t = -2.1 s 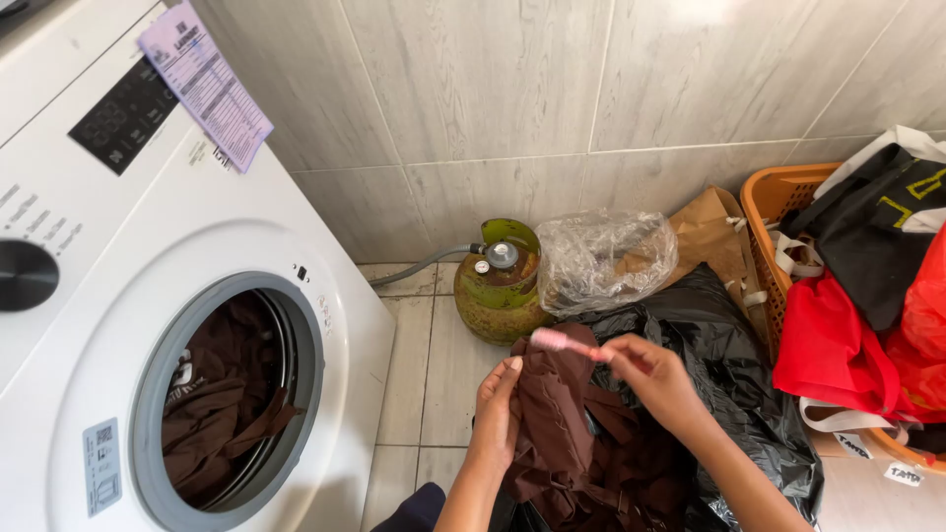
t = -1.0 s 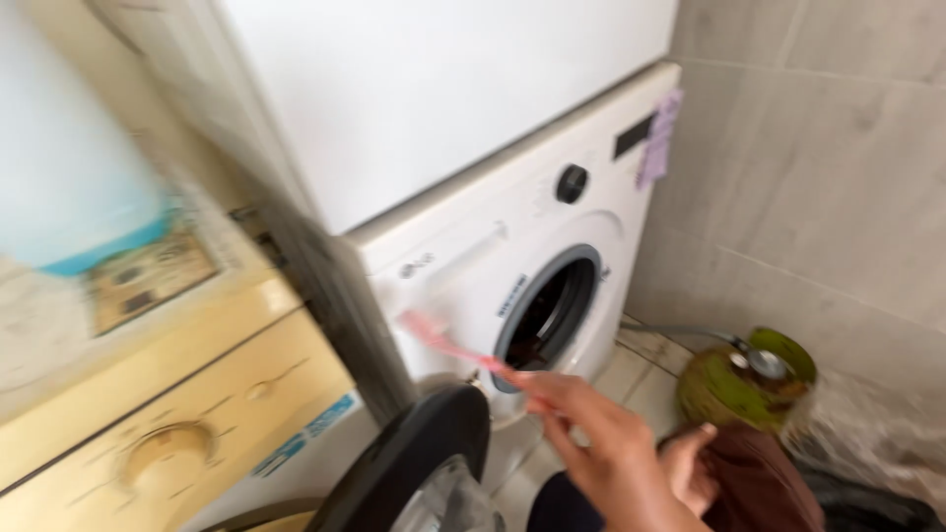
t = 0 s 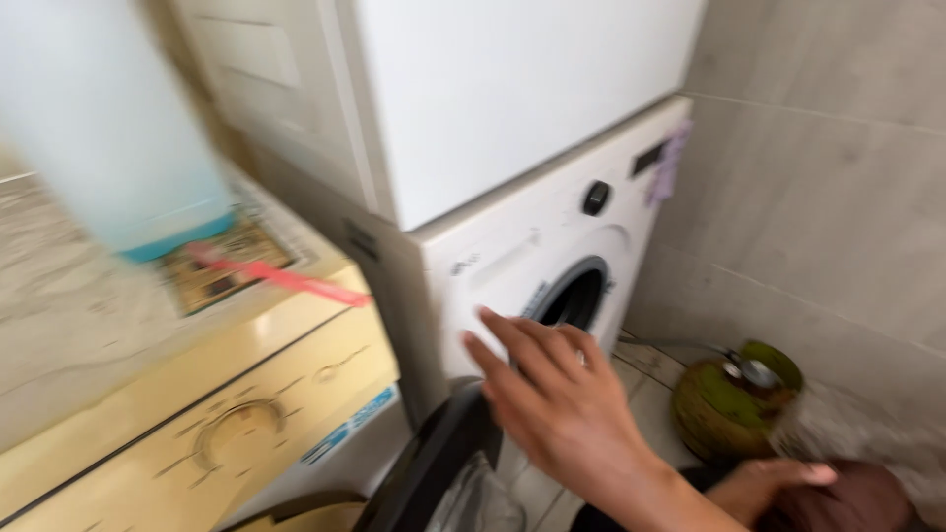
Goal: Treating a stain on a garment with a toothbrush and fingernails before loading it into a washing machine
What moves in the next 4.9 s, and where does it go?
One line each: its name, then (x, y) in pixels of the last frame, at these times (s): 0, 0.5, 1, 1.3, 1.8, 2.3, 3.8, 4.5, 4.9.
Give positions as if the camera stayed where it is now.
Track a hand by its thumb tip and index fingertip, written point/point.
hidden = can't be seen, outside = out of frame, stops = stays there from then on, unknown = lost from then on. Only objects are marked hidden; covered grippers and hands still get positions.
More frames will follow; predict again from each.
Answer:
brown garment: (846, 499) outside outside outside outside outside outside outside outside
left hand: (723, 416)/(713, 409) outside outside outside outside outside (822, 519)/outside outside outside
right hand: (492, 388)/(471, 333) outside outside outside outside outside outside outside outside

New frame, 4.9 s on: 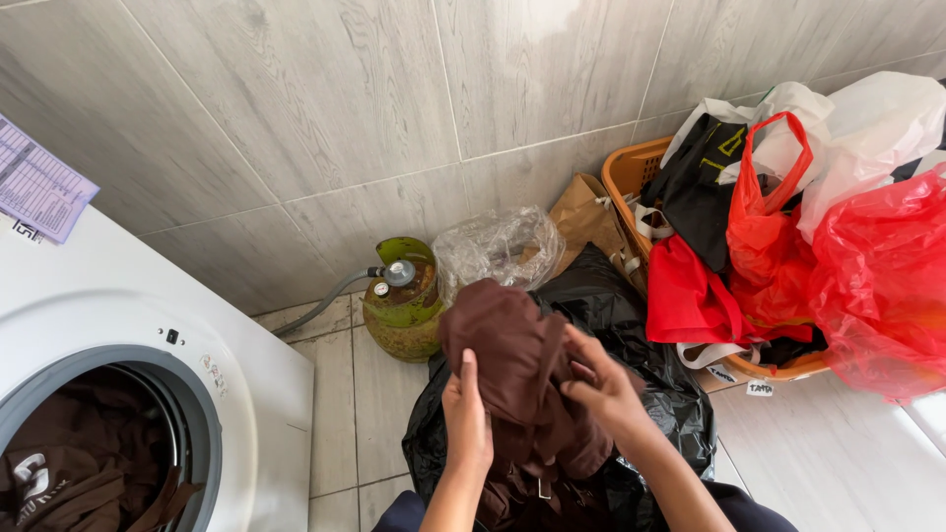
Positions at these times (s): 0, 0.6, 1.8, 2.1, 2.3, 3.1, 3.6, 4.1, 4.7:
brown garment: (517, 377) (538, 409) (507, 401) (494, 390) (503, 390) (530, 400) (546, 422) (547, 420) (556, 427)
left hand: (466, 359)/(477, 385) (543, 382)/(527, 352) (433, 353)/(439, 352) (367, 364)/(376, 362) (388, 358)/(389, 355) (561, 456)/(569, 441) (500, 380)/(501, 372) (523, 393)/(535, 388) (548, 402)/(550, 378)
right hand: (566, 393)/(560, 326) (554, 380)/(554, 347) (536, 404)/(538, 396) (611, 365)/(609, 355) (639, 357)/(638, 347) (576, 389)/(562, 386) (562, 395)/(549, 392) (579, 378)/(563, 378) (564, 384)/(564, 348)

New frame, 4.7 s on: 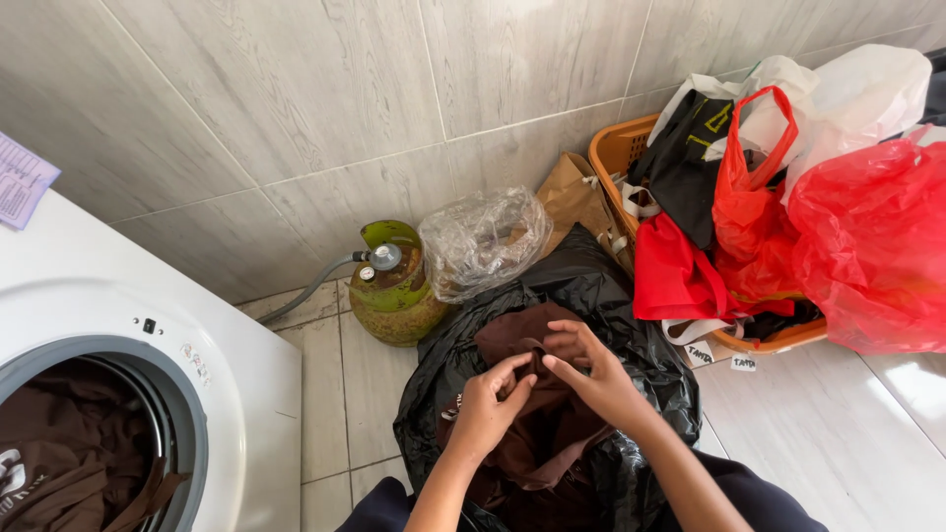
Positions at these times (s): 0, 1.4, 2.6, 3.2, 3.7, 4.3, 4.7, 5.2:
brown garment: (542, 406) (533, 416) (519, 407) stops
left hand: (534, 382)/(535, 359) (511, 371)/(493, 335) (491, 368)/(509, 367) (529, 374)/(527, 375) (499, 354)/(494, 390) (523, 373)/(517, 365) (509, 370)/(516, 371) (491, 368)/(502, 371)
right hand: (550, 364)/(549, 328) (523, 384)/(514, 360) (535, 386)/(529, 340) (544, 376)/(536, 359) (536, 363)/(535, 333) (533, 371)/(530, 323) (532, 380)/(529, 332) (532, 368)/(539, 356)

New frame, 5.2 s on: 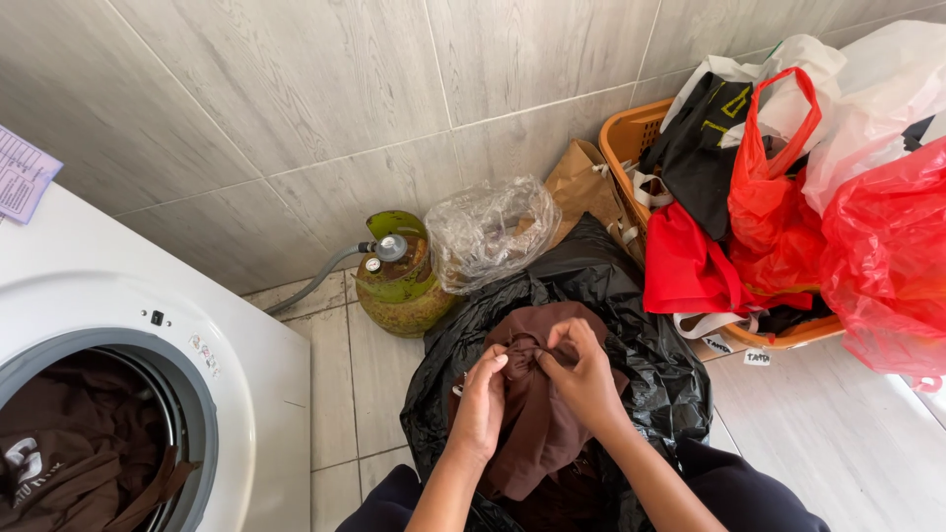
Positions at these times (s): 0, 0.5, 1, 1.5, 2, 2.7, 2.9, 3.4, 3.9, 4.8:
brown garment: (532, 402) (536, 403) (556, 384) (543, 387) (544, 391) (536, 405) stops
left hand: (501, 360)/(512, 363) (526, 360)/(532, 360) (523, 359)/(535, 356) (518, 360)/(521, 353) (532, 356)/(516, 346) (527, 363)/(533, 368) (519, 358)/(524, 367) (532, 366)/(527, 373) (506, 351)/(508, 351) (517, 357)/(526, 360)
right hand: (543, 359)/(551, 348) (535, 369)/(530, 366) (585, 329)/(574, 320) (556, 356)/(543, 347) (547, 349)/(532, 343) (556, 360)/(557, 353) (549, 357)/(544, 345) (544, 369)/(551, 361) (547, 366)/(550, 356) (544, 366)/(544, 356)

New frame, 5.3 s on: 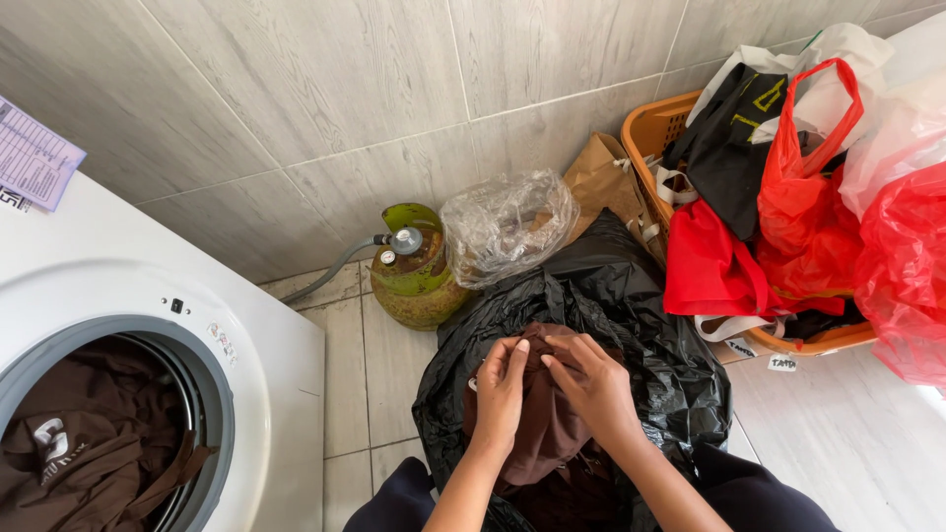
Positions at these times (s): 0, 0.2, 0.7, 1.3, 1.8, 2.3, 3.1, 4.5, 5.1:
brown garment: (542, 409) (552, 407) (569, 408) (557, 403) (539, 404) (539, 398) (538, 405) (548, 401) (547, 409)
left hand: (523, 347)/(536, 350) (557, 360)/(551, 346) (570, 388)/(556, 366) (546, 359)/(539, 356) (510, 348)/(515, 338) (505, 352)/(530, 340) (513, 341)/(521, 367) (535, 358)/(543, 364) (538, 364)/(537, 369)
right hand: (547, 367)/(550, 340) (565, 356)/(566, 341) (602, 330)/(593, 332) (564, 348)/(564, 343) (558, 358)/(560, 351) (567, 371)/(573, 347) (546, 361)/(543, 353) (573, 345)/(560, 354) (553, 365)/(558, 354)

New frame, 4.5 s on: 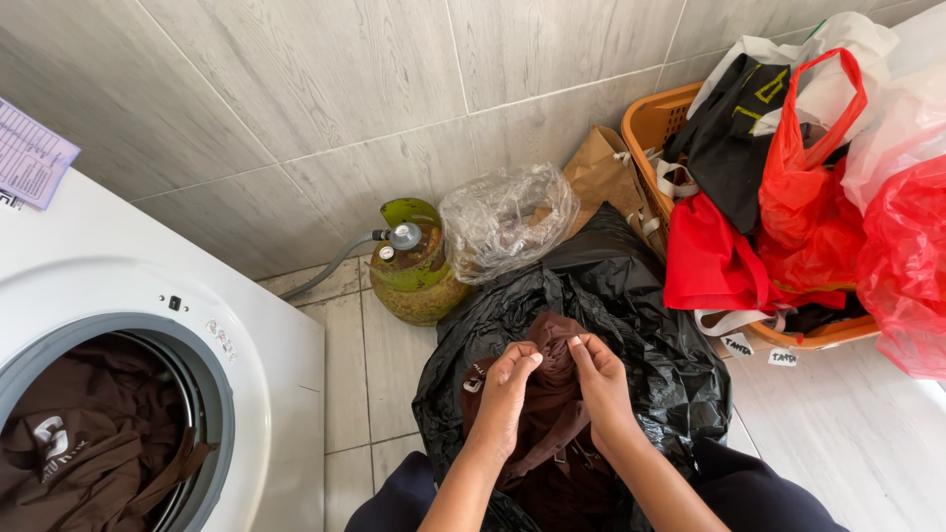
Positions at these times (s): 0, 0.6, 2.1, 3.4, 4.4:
left hand: (535, 355)/(543, 362) (538, 361)/(537, 366) (509, 347)/(510, 365) (523, 356)/(522, 350) (523, 345)/(531, 354)
right hand: (573, 342)/(560, 352) (553, 362)/(558, 351) (550, 365)/(543, 337) (568, 347)/(570, 345) (557, 344)/(552, 344)

